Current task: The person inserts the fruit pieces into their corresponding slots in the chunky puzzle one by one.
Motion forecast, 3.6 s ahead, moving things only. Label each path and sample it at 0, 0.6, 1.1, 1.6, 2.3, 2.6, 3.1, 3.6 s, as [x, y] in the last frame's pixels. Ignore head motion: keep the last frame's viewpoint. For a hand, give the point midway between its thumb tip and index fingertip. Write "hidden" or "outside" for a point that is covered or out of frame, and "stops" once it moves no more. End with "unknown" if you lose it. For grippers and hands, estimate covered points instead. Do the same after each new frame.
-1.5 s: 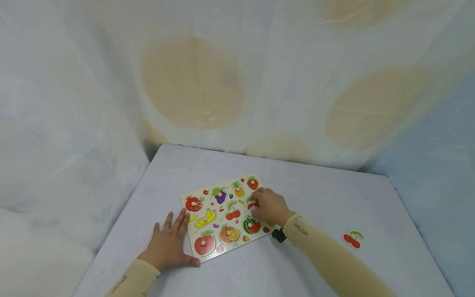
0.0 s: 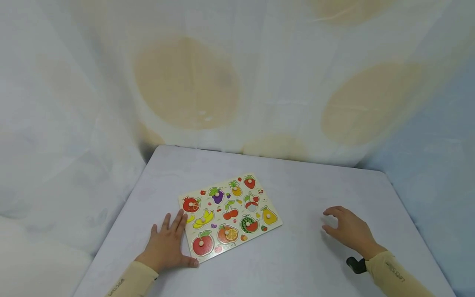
red cherry puzzle piece: [350, 235] [350, 236] [350, 236] [348, 234] [307, 214] [286, 208] [256, 206] [236, 210]
right hand: [324, 222] [348, 238] [349, 238] [346, 236] [307, 215] [286, 210] [256, 209] [237, 210]

